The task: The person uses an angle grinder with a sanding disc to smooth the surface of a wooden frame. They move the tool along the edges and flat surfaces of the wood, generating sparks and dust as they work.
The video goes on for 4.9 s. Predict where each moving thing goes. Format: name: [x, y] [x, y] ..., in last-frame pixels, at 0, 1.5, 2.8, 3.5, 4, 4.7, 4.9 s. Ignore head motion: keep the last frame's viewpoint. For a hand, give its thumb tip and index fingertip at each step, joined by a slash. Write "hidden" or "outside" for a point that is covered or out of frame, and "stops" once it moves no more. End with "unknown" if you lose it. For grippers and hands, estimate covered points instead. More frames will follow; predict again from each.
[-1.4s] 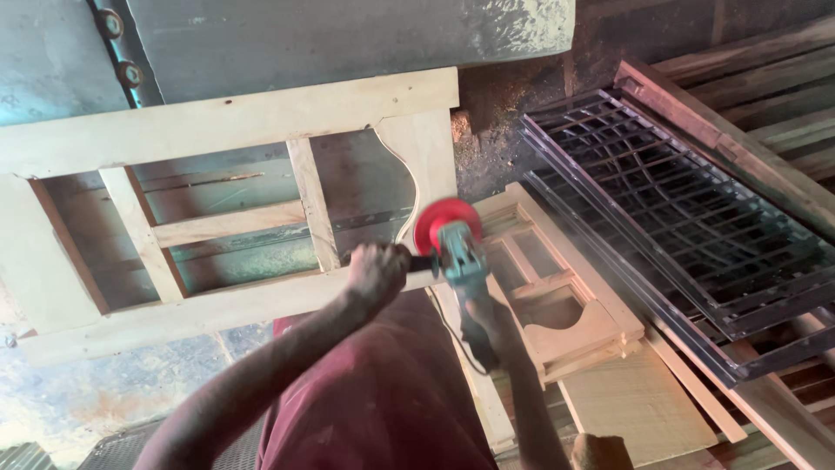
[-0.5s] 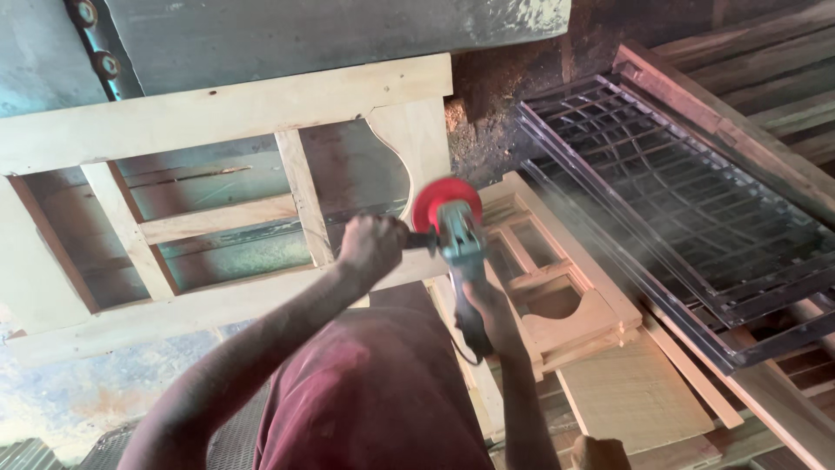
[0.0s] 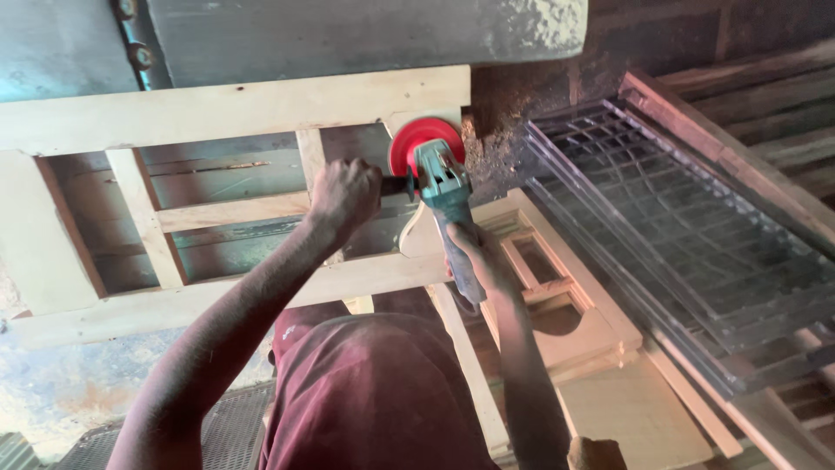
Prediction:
teal angle grinder with red disc: [444, 192] [462, 262] [477, 278] [457, 302] [442, 307] [483, 314] [430, 323]
left hand: [372, 185]/[368, 188] [399, 241]/[395, 245] [411, 261]/[411, 262] [395, 277]/[395, 275] [378, 301]/[375, 298] [411, 309]/[407, 302] [369, 335]/[360, 334]
right hand: [456, 232]/[451, 243] [471, 291]/[459, 297] [481, 312]/[472, 314] [460, 341]/[452, 345] [451, 349]/[449, 352] [490, 349]/[485, 349] [445, 364]/[445, 363]

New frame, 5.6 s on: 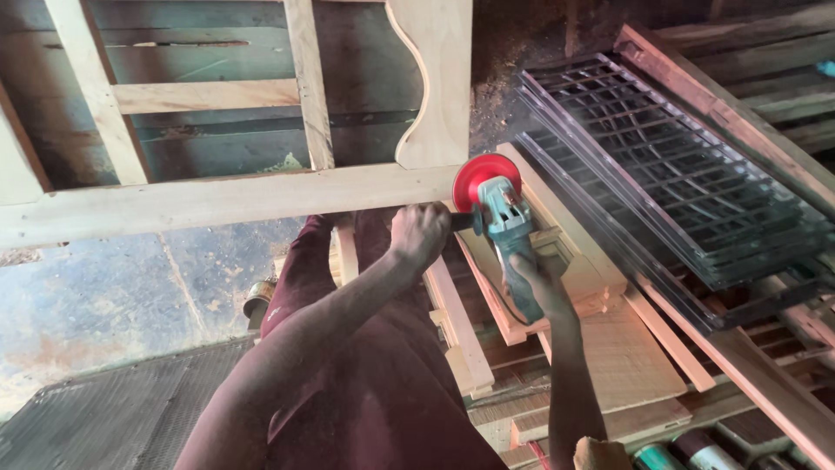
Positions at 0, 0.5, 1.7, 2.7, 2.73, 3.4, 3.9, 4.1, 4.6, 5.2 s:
teal angle grinder with red disc: [506, 225] [460, 237] [351, 240] [331, 170] [328, 163] [319, 158] [308, 143] [310, 145] [311, 155] [308, 142]
left hand: [436, 225]/[434, 221] [390, 243]/[388, 238] [281, 243]/[277, 248] [252, 172]/[250, 169] [251, 164]/[248, 165] [250, 160]/[247, 161] [252, 150]/[249, 150] [257, 148]/[255, 148] [248, 151]/[249, 152] [244, 144]/[244, 136]
right hand: [513, 261]/[506, 265] [471, 274]/[468, 277] [363, 275]/[367, 278] [338, 214]/[348, 222] [337, 207]/[347, 217] [322, 202]/[334, 217] [303, 189]/[322, 209] [306, 190]/[321, 210] [313, 195]/[324, 214] [310, 187]/[320, 208]

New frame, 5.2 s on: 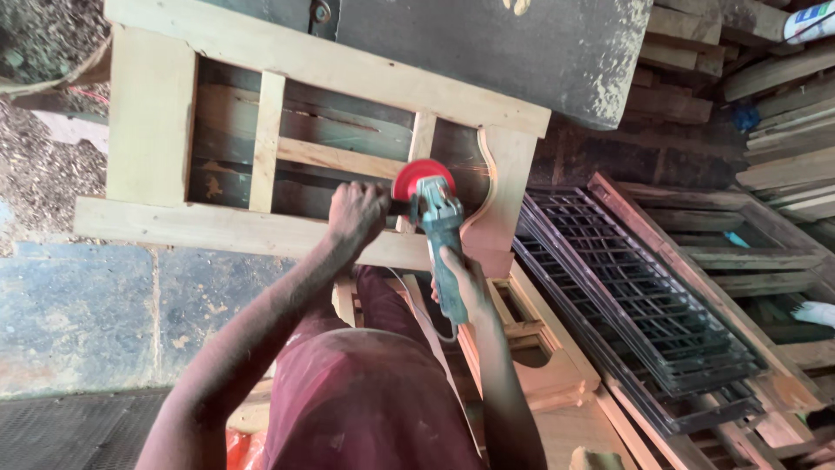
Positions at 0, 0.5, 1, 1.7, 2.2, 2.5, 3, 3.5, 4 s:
teal angle grinder with red disc: [440, 217] [442, 201] [448, 189] [446, 160] [450, 160] [450, 195] [450, 160] [451, 185] [450, 227]
left hand: [379, 206]/[378, 199] [380, 192]/[379, 191] [387, 177]/[386, 175] [383, 153]/[381, 156] [383, 147]/[379, 151] [387, 177]/[381, 179] [380, 146]/[379, 149] [384, 171]/[379, 173] [384, 211]/[382, 213]
right hand: [446, 253]/[436, 269] [448, 236]/[440, 253] [453, 224]/[442, 244] [452, 203]/[441, 226] [458, 194]/[447, 217] [457, 222]/[443, 241] [459, 192]/[445, 212] [456, 217]/[442, 237] [455, 260]/[443, 277]

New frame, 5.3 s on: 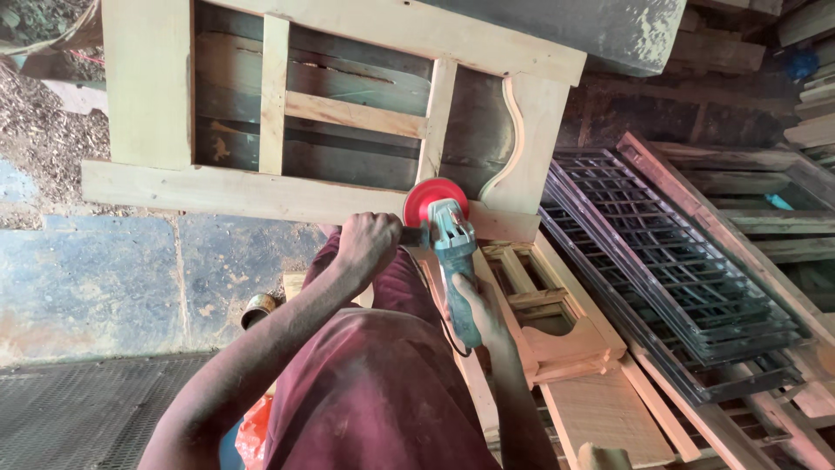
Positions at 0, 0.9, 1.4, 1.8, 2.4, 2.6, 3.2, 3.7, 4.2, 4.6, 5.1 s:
teal angle grinder with red disc: [453, 244] [455, 246] [348, 136] [279, 87] [271, 82] [279, 84] [318, 94] [343, 82] [262, 72] [289, 85] [268, 76]
left hand: [388, 230]/[385, 226] [389, 236]/[386, 226] [269, 145]/[268, 145] [211, 113]/[207, 118] [217, 102]/[202, 112] [228, 104]/[206, 111] [170, 78]/[155, 44] outside [184, 108]/[154, 68] [216, 102]/[213, 101] [195, 92]/[191, 89]
right hand: [457, 273]/[449, 285] [458, 282]/[452, 295] [364, 179]/[375, 190] [292, 128]/[313, 147] [275, 122]/[303, 151] [276, 125]/[305, 157] [318, 168]/[338, 172] [336, 154]/[355, 156] [271, 144]/[297, 146] [284, 138]/[304, 145] [274, 120]/[295, 142]

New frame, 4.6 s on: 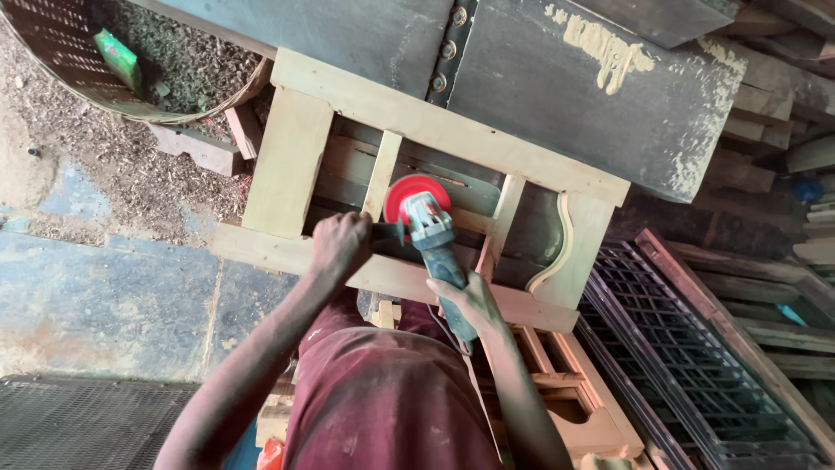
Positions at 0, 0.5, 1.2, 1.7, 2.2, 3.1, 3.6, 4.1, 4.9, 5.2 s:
teal angle grinder with red disc: [431, 232] [420, 228] [467, 250] [463, 252] [497, 262] [531, 278] [412, 228] [528, 269] [433, 242] [510, 270]
left hand: [364, 231]/[360, 228] [355, 227]/[352, 223] [400, 245]/[400, 241] [394, 244]/[392, 246] [431, 253]/[432, 247] [470, 266]/[471, 262] [341, 228]/[341, 235] [466, 255]/[463, 257] [366, 243]/[362, 249] [446, 258]/[442, 261]
right hand: [434, 284]/[439, 282] [432, 272]/[434, 281] [472, 288]/[470, 297] [469, 291]/[468, 301] [499, 297]/[497, 307] [530, 314]/[525, 324] [427, 271]/[431, 278] [530, 305]/[521, 315] [443, 281]/[447, 288] [514, 308]/[510, 315]

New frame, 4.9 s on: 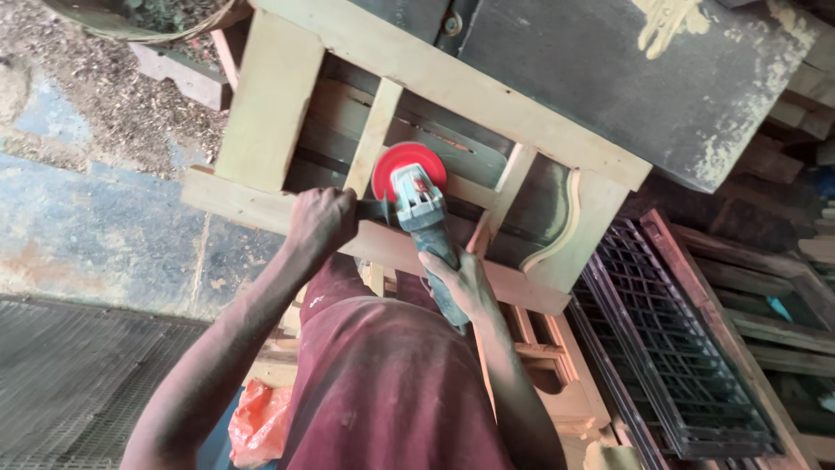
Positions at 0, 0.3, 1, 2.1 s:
teal angle grinder with red disc: [420, 211] [501, 249] [550, 213] [537, 216]
left hand: [348, 205]/[343, 211] [434, 229]/[430, 232] [484, 187]/[481, 189] [472, 200]/[473, 202]
right hand: [424, 256]/[430, 263] [499, 290]/[494, 296] [546, 257]/[533, 271] [537, 258]/[526, 270]

